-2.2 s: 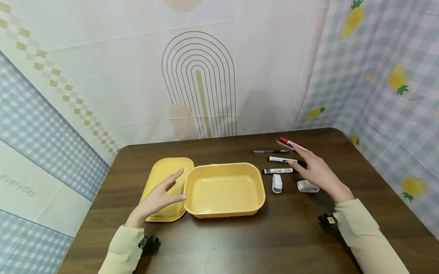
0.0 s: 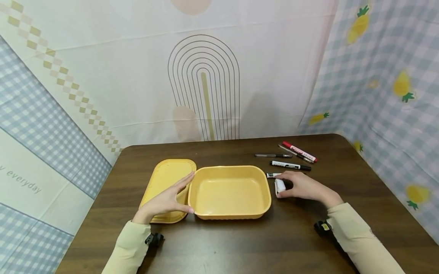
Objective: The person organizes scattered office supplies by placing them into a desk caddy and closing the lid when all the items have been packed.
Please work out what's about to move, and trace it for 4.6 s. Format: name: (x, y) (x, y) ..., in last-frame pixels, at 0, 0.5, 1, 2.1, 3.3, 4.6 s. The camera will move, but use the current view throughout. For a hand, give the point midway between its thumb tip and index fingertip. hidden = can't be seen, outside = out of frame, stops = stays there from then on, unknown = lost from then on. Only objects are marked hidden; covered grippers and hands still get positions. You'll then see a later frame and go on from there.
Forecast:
small white stapler: (280, 187) (282, 175) (282, 162) (242, 146) (211, 159) (205, 180)
right hand: (277, 186) (279, 173) (280, 160) (239, 145) (208, 158) (202, 181)

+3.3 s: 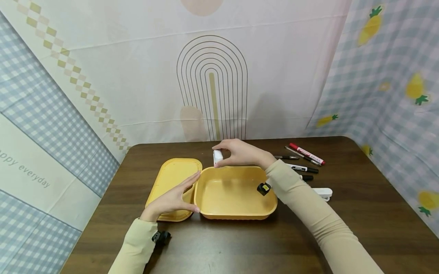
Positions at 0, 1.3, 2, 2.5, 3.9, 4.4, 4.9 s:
small white stapler: (217, 158) (211, 180) (211, 188) (211, 190) stops
right hand: (215, 158) (209, 181) (209, 189) (209, 192) (222, 174) (246, 160) (271, 152)

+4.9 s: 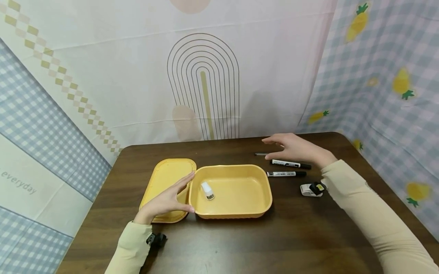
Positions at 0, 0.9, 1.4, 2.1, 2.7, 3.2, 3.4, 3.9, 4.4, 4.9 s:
small white stapler: (311, 190) (311, 190) (311, 190) (311, 190) (311, 190) (313, 191) (313, 190) (313, 190) (313, 190) (316, 181)
right hand: (265, 149) (298, 145) (302, 158) (308, 177) (309, 182) (307, 186) (307, 187) (306, 189) (307, 189) (310, 180)

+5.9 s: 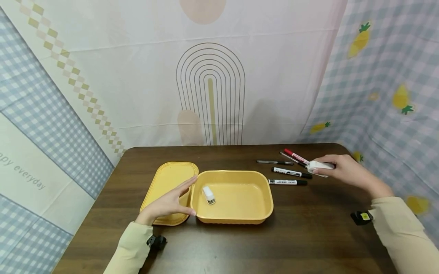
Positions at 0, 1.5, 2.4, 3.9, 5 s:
small white stapler: (320, 168) (262, 148) (239, 157) (221, 178) (221, 188)
right hand: (314, 167) (257, 149) (234, 158) (217, 181) (218, 192)

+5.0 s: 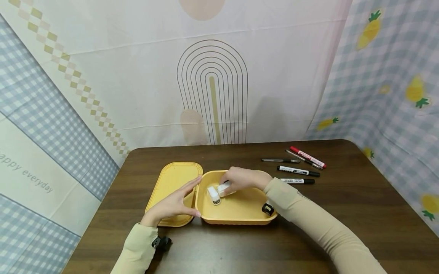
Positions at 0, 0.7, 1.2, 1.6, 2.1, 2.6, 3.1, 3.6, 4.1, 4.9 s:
right hand: (223, 192) (223, 194) (224, 191) (223, 183) (226, 171) (238, 158) (260, 142) (279, 135) (297, 136) (309, 152)

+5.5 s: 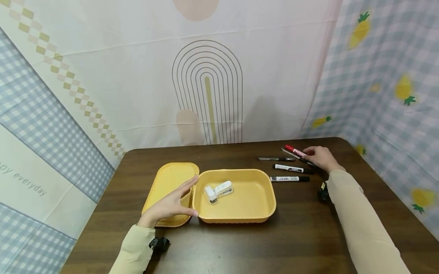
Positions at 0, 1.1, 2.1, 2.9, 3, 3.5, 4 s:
red-capped marker: (302, 155) (304, 152) (303, 144) (287, 137) (284, 135) (273, 133) (259, 133)
right hand: (304, 154) (307, 153) (305, 144) (289, 138) (287, 137) (276, 134) (262, 135)

